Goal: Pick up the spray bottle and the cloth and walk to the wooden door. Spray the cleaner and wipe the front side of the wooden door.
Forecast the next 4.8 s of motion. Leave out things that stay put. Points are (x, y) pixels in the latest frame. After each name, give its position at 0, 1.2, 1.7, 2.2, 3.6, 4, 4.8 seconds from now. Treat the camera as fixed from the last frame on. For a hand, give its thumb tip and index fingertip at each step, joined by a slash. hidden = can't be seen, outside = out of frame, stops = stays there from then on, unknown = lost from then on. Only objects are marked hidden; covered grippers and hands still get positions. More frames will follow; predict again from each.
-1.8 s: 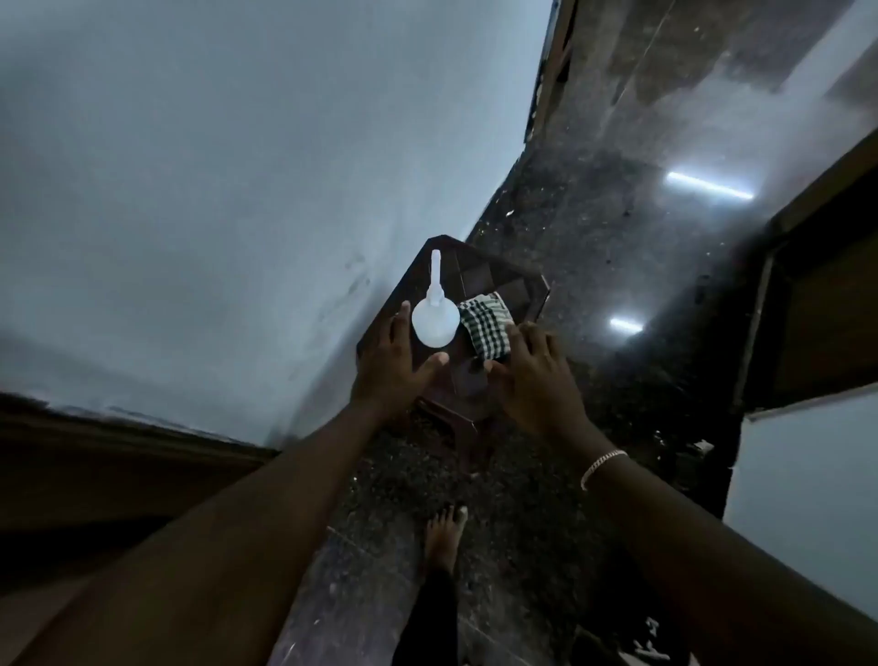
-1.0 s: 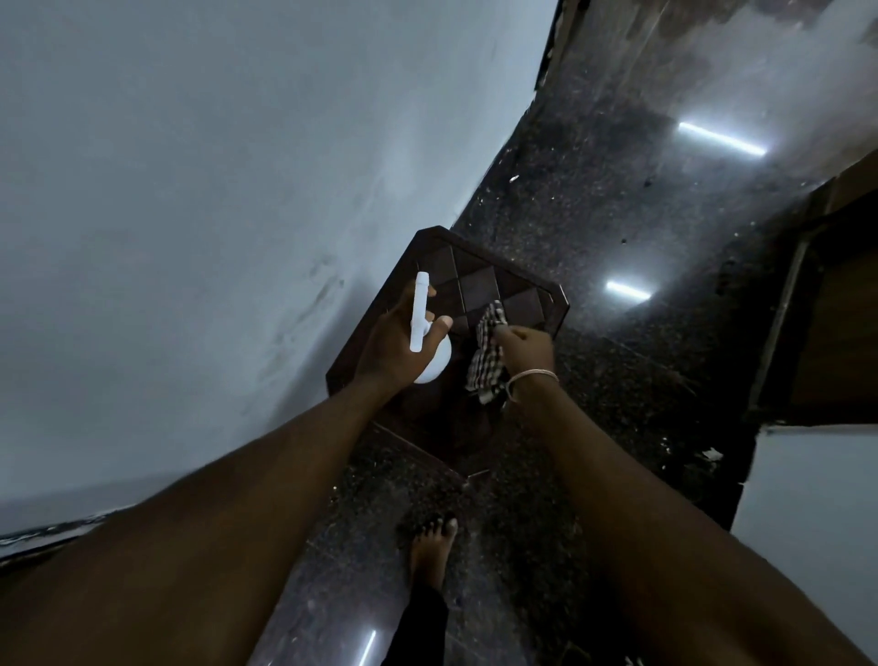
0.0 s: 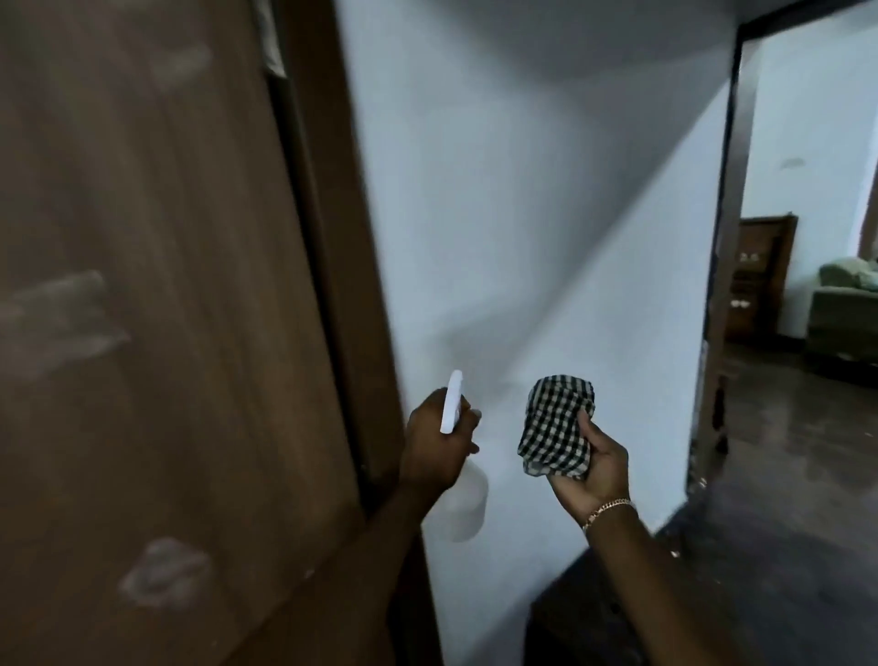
white translucent spray bottle: (456, 474) hidden hidden hidden hidden outside outside
black and white checkered cloth: (557, 426) outside outside hidden hidden outside hidden
right hand: (573, 420)/(549, 410) outside outside unknown

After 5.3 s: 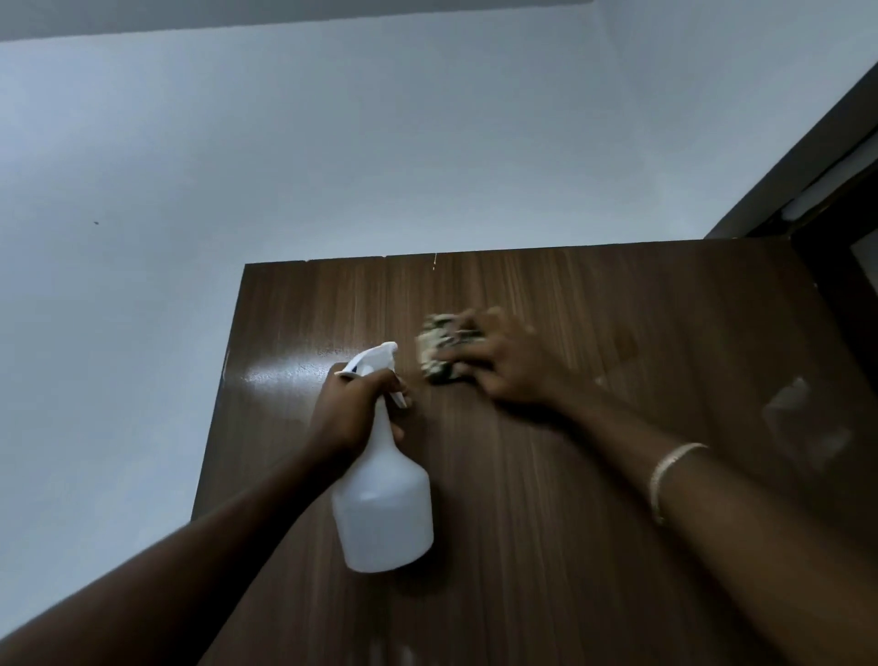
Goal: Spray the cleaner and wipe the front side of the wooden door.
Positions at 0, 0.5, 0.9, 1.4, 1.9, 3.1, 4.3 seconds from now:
white translucent spray bottle: (381, 475) (553, 494) (572, 490) (542, 493) (611, 487) (773, 636) outside
black and white checkered cloth: (450, 346) (664, 329) (694, 262) (580, 257) (676, 268) (829, 359) (694, 392)
left hand: (399, 386)/(408, 376) (571, 399)/(580, 373) (567, 397)/(574, 396) (553, 393)/(568, 389) (613, 396)/(632, 397) (758, 512)/(762, 513) (560, 546)/(568, 564)
right hand: (456, 366)/(435, 355) (658, 353)/(640, 334) (676, 273)/(666, 253) (574, 278)/(556, 259) (680, 299)/(654, 282) (827, 391)/(801, 350) (693, 429)/(675, 387)

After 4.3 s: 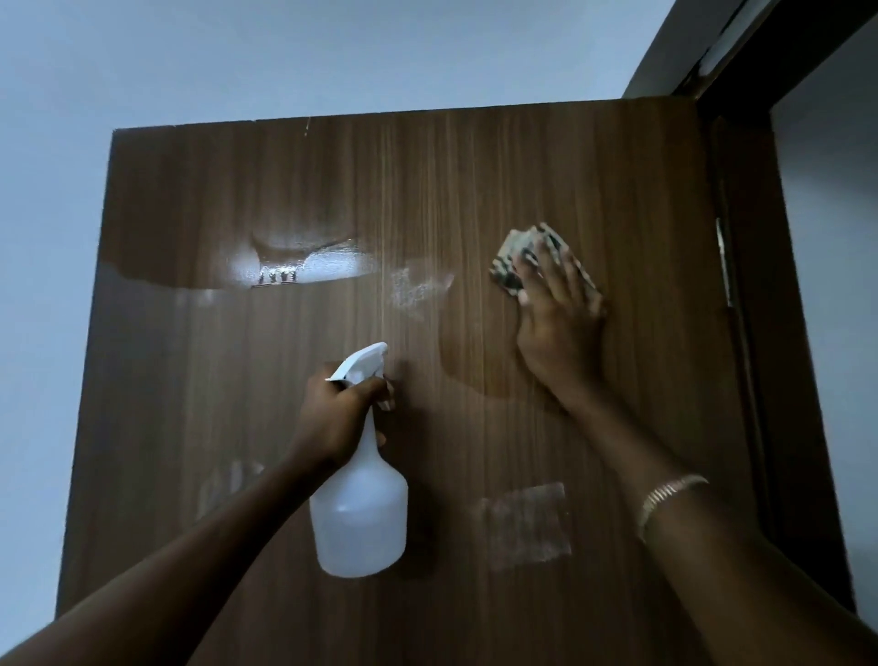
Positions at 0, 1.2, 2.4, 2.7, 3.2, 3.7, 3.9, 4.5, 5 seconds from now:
white translucent spray bottle: (359, 481) (142, 481) outside outside outside outside outside outside outside
black and white checkered cloth: (536, 264) (338, 248) (135, 348) (93, 274) (148, 293) (191, 406) (124, 427) (279, 473) (415, 328)
left hand: (377, 391)/(384, 405) (179, 386)/(181, 391) outside outside outside outside outside (98, 548)/(101, 550) (227, 574)/(249, 571)
right hand: (529, 299)/(523, 260) (330, 289)/(324, 247) (160, 385)/(110, 357) (110, 315)/(59, 281) (160, 325)/(129, 296) (197, 451)/(167, 415) (141, 482)/(93, 437) (302, 505)/(252, 480) (427, 369)/(400, 325)

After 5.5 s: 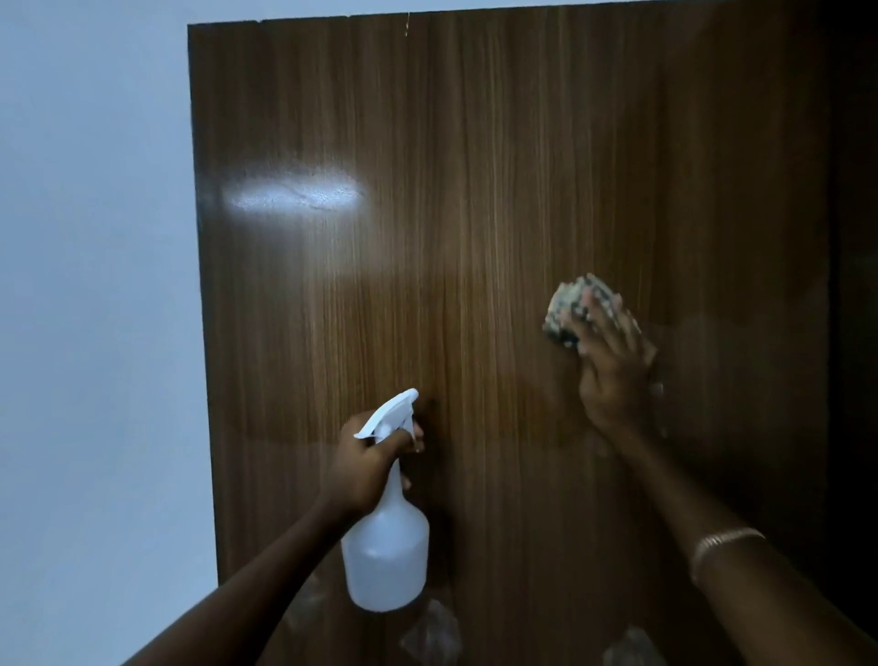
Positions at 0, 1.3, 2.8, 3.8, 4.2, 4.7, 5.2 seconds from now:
white translucent spray bottle: (387, 519) (627, 513) outside outside outside outside outside
black and white checkered cloth: (584, 312) (716, 281) (777, 463) (660, 431) (663, 431) (532, 413) (429, 424)
left hand: (409, 437)/(418, 433) (647, 434)/(647, 446) (706, 615)/(705, 637) (580, 624)/(581, 634) (525, 622)/(533, 625) (455, 651)/(461, 654) (379, 645)/(370, 621)
right hand: (588, 350)/(570, 306) (719, 320)/(713, 274) (785, 503)/(764, 459) (653, 478)/(643, 428) (658, 478)/(653, 426) (532, 463)/(518, 409) (434, 478)/(408, 427)

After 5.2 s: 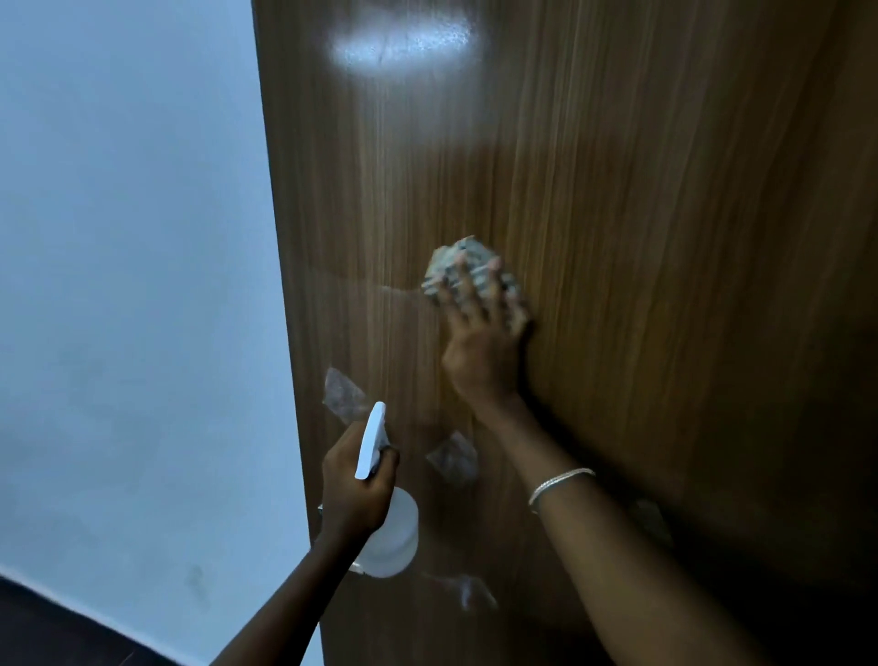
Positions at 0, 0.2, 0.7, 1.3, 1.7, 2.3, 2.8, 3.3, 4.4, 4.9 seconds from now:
white translucent spray bottle: (386, 511) (360, 507) (323, 492) (294, 477) (274, 473) (250, 482) (242, 503) (244, 551) (360, 520) (424, 530)
black and white checkered cloth: (465, 273) (451, 376) (436, 363) (403, 301) (374, 338) (353, 287) (387, 384) (332, 431) (508, 477) (586, 492)
left hand: (393, 443)/(390, 426) (368, 441)/(363, 425) (331, 429)/(329, 420) (305, 415)/(304, 407) (286, 412)/(286, 409) (260, 422)/(264, 417) (258, 447)/(264, 438) (273, 493)/(276, 490) (389, 465)/(394, 454) (450, 473)/(455, 478)
right hand: (464, 326)/(444, 274) (449, 426)/(436, 376) (448, 403)/(417, 360) (407, 343)/(389, 301) (382, 374)/(359, 337) (362, 333)/(341, 289) (408, 423)/(369, 384) (356, 461)/(316, 432) (518, 526)/(492, 469) (578, 540)/(577, 485)

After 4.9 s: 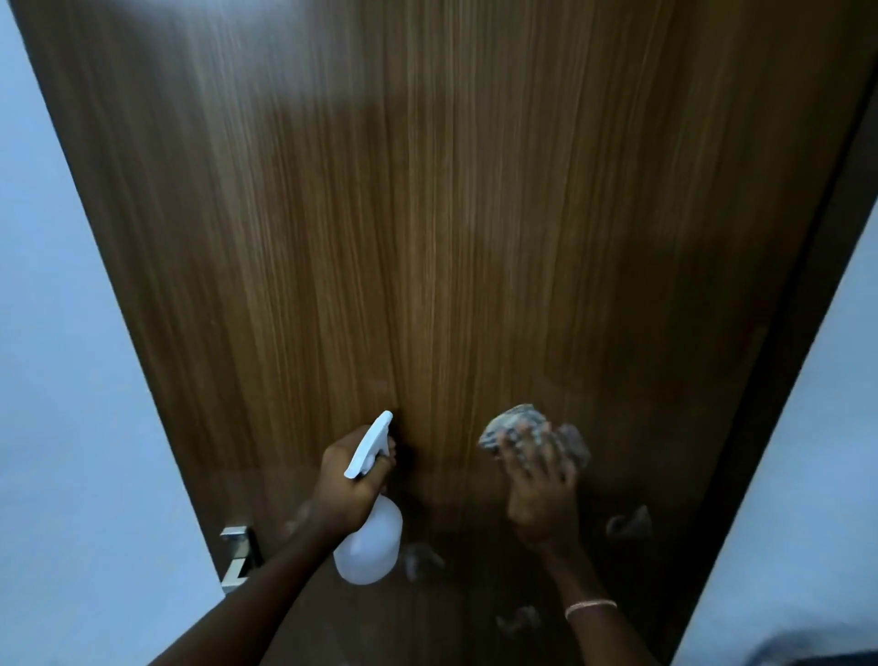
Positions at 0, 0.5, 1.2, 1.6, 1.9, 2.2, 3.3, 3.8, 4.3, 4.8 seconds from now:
white translucent spray bottle: (369, 519) (439, 514) (540, 507) (595, 516) (587, 529) (555, 565) (475, 629) (419, 629) (404, 640) outside
black and white checkered cloth: (517, 431) (597, 441) (753, 360) (762, 333) (687, 430) (707, 455) (603, 528) (556, 506) (510, 520) (456, 532)
left hand: (386, 450)/(391, 454) (459, 447)/(463, 451) (564, 450)/(571, 449) (625, 460)/(630, 457) (607, 471)/(610, 468) (581, 506)/(589, 500) (486, 560)/(485, 575) (430, 558)/(437, 560) (411, 563)/(410, 565) (384, 597)/(377, 587)
right hand: (516, 478)/(509, 427) (580, 472)/(594, 432) (714, 375)/(756, 349) (734, 361)/(762, 328) (668, 460)/(683, 423) (677, 475)/(707, 441) (586, 530)/(612, 503) (544, 512)/(557, 489) (536, 542)/(505, 527) (494, 565)/(454, 547)

